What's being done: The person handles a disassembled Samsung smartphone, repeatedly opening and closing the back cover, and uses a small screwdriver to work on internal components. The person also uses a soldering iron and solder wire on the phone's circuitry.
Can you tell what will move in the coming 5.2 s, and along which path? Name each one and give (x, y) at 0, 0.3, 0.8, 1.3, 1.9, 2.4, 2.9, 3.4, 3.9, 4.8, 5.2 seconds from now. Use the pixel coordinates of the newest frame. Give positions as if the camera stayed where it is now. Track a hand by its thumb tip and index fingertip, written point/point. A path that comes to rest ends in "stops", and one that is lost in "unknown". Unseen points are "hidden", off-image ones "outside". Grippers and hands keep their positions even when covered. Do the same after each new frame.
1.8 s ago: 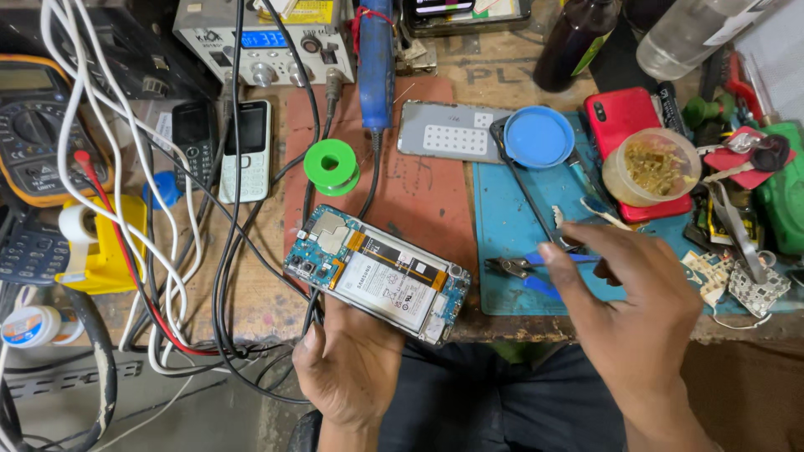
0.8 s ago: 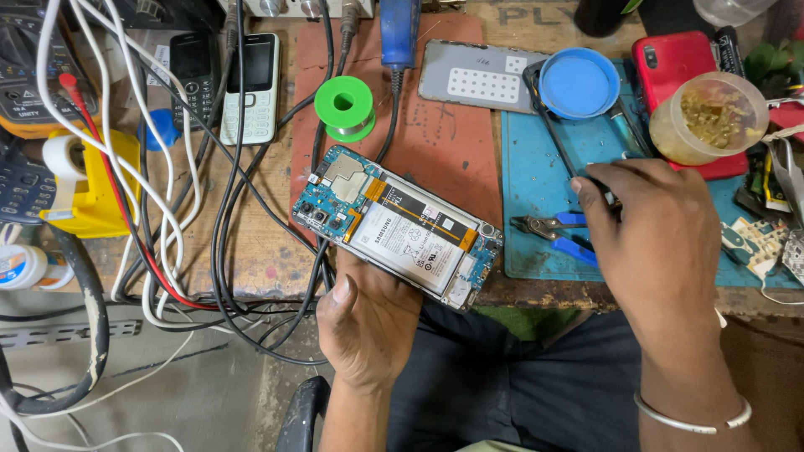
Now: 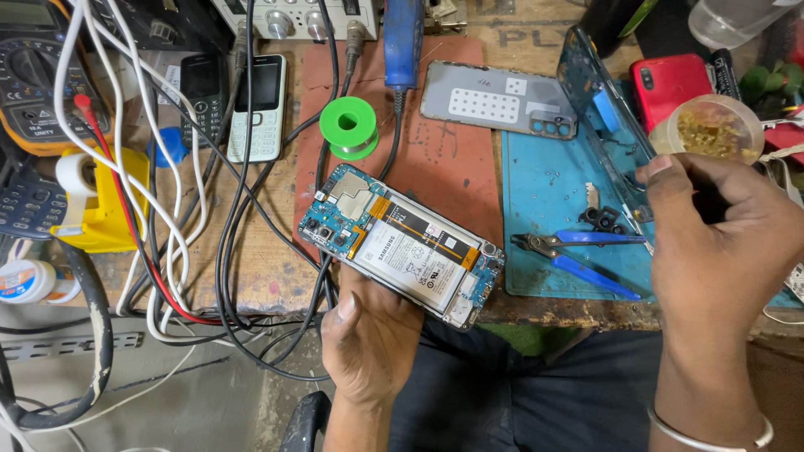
opened Samsung smartphone body: (401, 246) (401, 245) (409, 243) (422, 251) (419, 256) (418, 256) (407, 255) (412, 260) (438, 253) (484, 288) (489, 288)
dark phone mid-frame housing: (611, 132) (588, 132) (406, 235) (414, 244) (416, 251) (415, 252) (404, 250) (410, 256) (438, 243) (484, 296) (489, 294)
left hand: (346, 298)/(381, 217) (348, 296)/(381, 221) (343, 273)/(390, 231) (356, 272)/(394, 233) (349, 274)/(386, 236) (341, 281)/(373, 241) (312, 262)/(343, 214) (319, 252)/(359, 214) (374, 264)/(402, 223) (418, 325)/(441, 272) (421, 320)/(441, 275)
right hand: (661, 160)/(660, 159) (655, 176)/(650, 175) (445, 311)/(452, 293) (434, 325)/(486, 232) (457, 338)/(524, 233) (480, 323)/(475, 312) (448, 338)/(450, 318) (493, 311)/(479, 287) (519, 265)/(507, 220) (549, 299)/(535, 268) (552, 299)/(540, 270)

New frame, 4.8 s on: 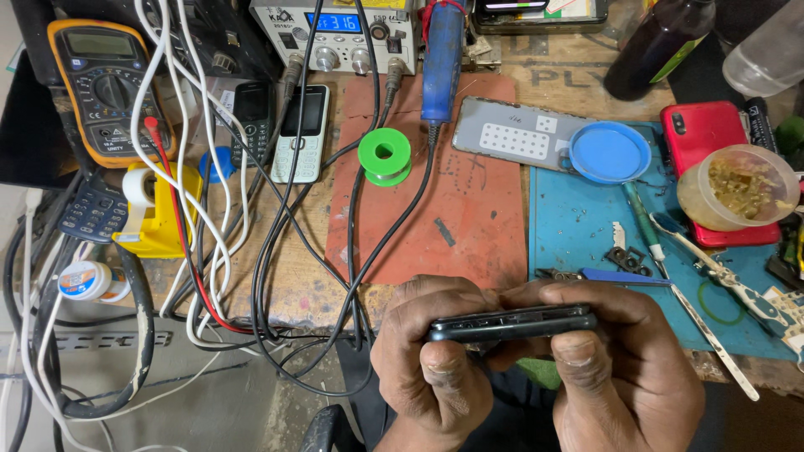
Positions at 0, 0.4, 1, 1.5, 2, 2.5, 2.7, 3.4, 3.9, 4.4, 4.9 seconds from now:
opened Samsung smartphone body: (509, 320) (514, 320) (438, 289) (443, 286) (459, 312) (448, 310) (449, 311) (428, 309) (429, 310) (445, 315) (464, 312)
dark phone mid-frame housing: (509, 328) (514, 326) (438, 282) (439, 281) (458, 310) (446, 306) (446, 308) (425, 305) (426, 305) (444, 311) (464, 317)
left hand: (443, 353)/(465, 300) (446, 348)/(466, 303) (335, 282)/(382, 264) (308, 259)/(359, 221) (321, 279)/(366, 250) (323, 286)/(362, 249) (327, 291)/(366, 253) (303, 310)/(360, 212) (310, 308)/(354, 218) (344, 317)/(366, 261) (427, 336)/(422, 299)
right hand: (575, 336)/(560, 302) (578, 337)/(565, 305) (526, 316)/(515, 279) (546, 316)/(526, 302) (602, 313)/(549, 290) (494, 366)/(514, 314) (494, 355)/(506, 317) (447, 387)/(448, 362) (455, 380)/(453, 349) (508, 355)/(512, 331) (508, 329)/(510, 292)

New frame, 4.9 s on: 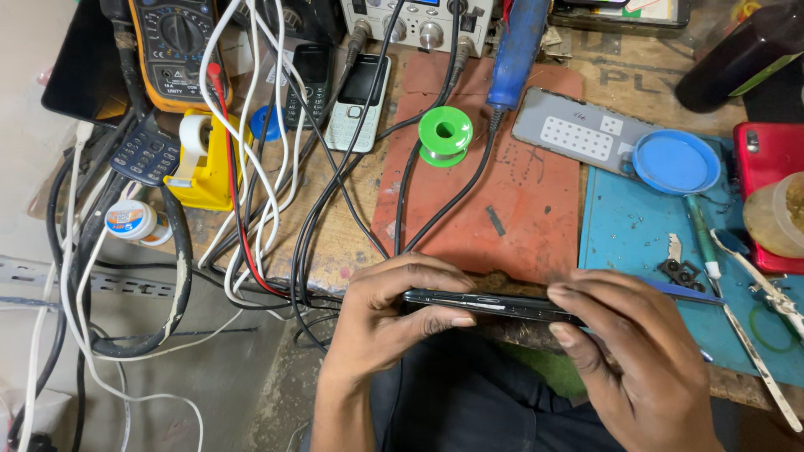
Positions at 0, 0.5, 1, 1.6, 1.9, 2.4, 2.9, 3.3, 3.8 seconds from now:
opened Samsung smartphone body: (505, 304) (494, 309) (520, 304) (495, 278) (492, 279) (493, 282) (499, 281) (453, 306) (457, 305)
dark phone mid-frame housing: (505, 309) (494, 312) (516, 303) (492, 274) (491, 275) (507, 289) (521, 278) (575, 260) (571, 263)
left hand: (464, 323)/(462, 286) (463, 328)/(463, 296) (489, 352)/(459, 265) (384, 285)/(475, 212) (375, 280)/(467, 197) (380, 280)/(470, 198) (385, 274)/(452, 219) (363, 300)/(471, 245) (389, 293)/(484, 249)
right hand: (549, 327)/(557, 289) (505, 330)/(514, 293) (553, 346)/(547, 312) (526, 358)/(579, 261) (523, 351)/(587, 261) (535, 358)/(602, 272) (550, 355)/(642, 280) (590, 354)/(700, 275) (589, 356)/(703, 269)

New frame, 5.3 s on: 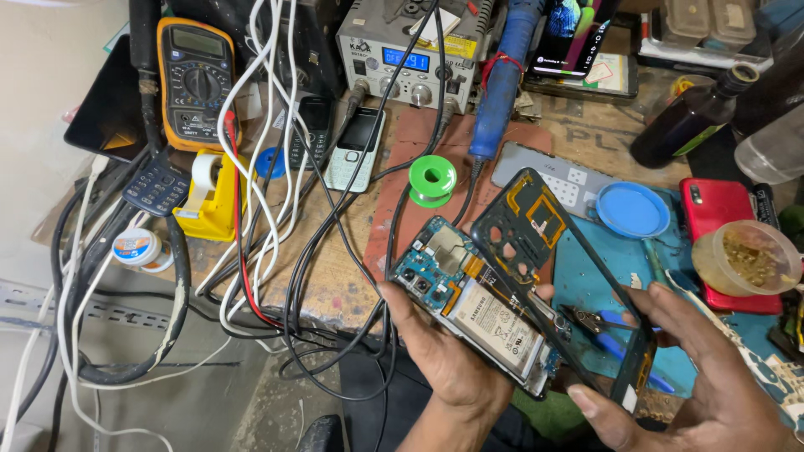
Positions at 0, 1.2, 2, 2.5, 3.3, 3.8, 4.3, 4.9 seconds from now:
opened Samsung smartphone body: (477, 305) (471, 318) (465, 271) (479, 259) stops
dark phone mid-frame housing: (563, 286) (565, 289) (626, 271) (643, 284) (527, 338) (463, 401) (474, 434) (495, 424)
left hand: (377, 292)/(471, 234) (448, 298)/(516, 281) (420, 252)/(439, 237) (453, 252)/(435, 224) (511, 366)/(406, 286) (496, 397)/(397, 311) outside/(472, 332) outside/(486, 319)
right hand: (587, 389)/(653, 286) (591, 377)/(668, 276) (619, 357)/(713, 284) (634, 369)/(769, 303) (550, 405)/(624, 366) (501, 451)/(523, 440) (541, 409)/(540, 364) (509, 388)/(512, 348)

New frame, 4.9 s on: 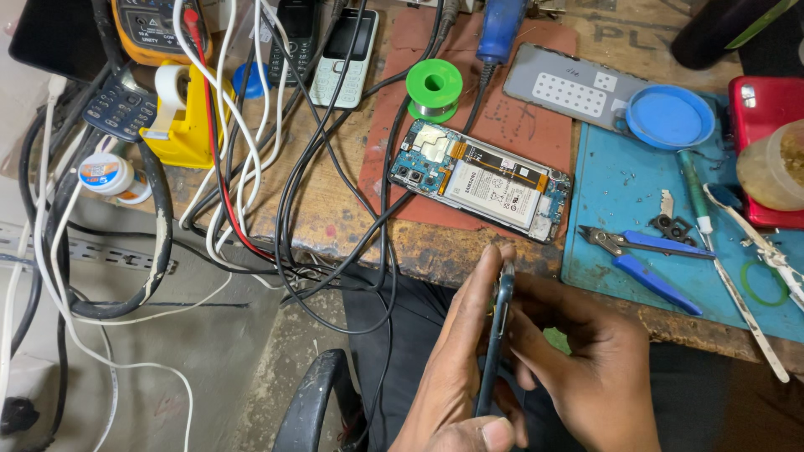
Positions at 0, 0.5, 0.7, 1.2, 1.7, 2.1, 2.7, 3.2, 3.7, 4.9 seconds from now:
opened Samsung smartphone body: (480, 180) (480, 180) (480, 180) (480, 180) (484, 172) (485, 186) (486, 233) (478, 257) (452, 284) (488, 370)
dark phone mid-frame housing: (495, 352) (473, 357) (470, 356) (431, 346) (428, 330) (443, 324) (441, 320) (441, 320) (456, 318) (496, 366)
left hand: (519, 416)/(488, 246) (443, 395)/(474, 261) (437, 390)/(483, 271) (397, 353)/(434, 269) (400, 348)/(415, 238) (438, 341)/(415, 235) (445, 326)/(402, 217) (451, 331)/(399, 216) (481, 343)/(393, 217) (439, 292)/(463, 319)
right hand: (512, 319)/(517, 279) (542, 314)/(526, 279) (549, 326)/(535, 290) (551, 282)/(565, 245) (497, 208)/(530, 136) (496, 222)/(533, 161) (510, 267)/(524, 223) (497, 297)/(519, 237) (488, 329)/(487, 263) (560, 301)/(539, 300)

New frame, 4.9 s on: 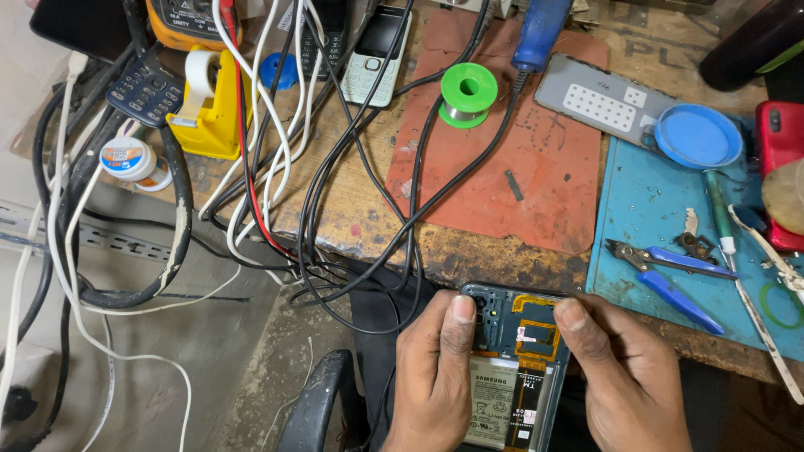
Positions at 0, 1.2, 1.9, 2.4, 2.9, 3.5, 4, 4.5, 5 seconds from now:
opened Samsung smartphone body: (509, 383) (561, 383) (524, 371) (519, 383) (514, 395) (450, 417) (450, 393) (454, 341) (559, 368)
dark phone mid-frame housing: (510, 377) (558, 377) (524, 376) (520, 388) (515, 400) (450, 424) (450, 397) (452, 337) (556, 384)
left hand: (459, 303)/(479, 330) (478, 315)/(515, 332) (507, 368)/(510, 344) (543, 428)/(530, 417) (508, 413)/(485, 373) (441, 439)/(436, 380) (418, 410)/(427, 365) (312, 325)/(356, 288) (508, 397)/(493, 357)
right hand: (574, 316)/(551, 313) (574, 289)/(543, 315) (579, 357)/(553, 344) (611, 440)/(606, 419) (580, 409)/(538, 371) (495, 424)/(492, 385) (497, 416)/(492, 359) (581, 357)/(543, 322) (708, 395)/(665, 367)

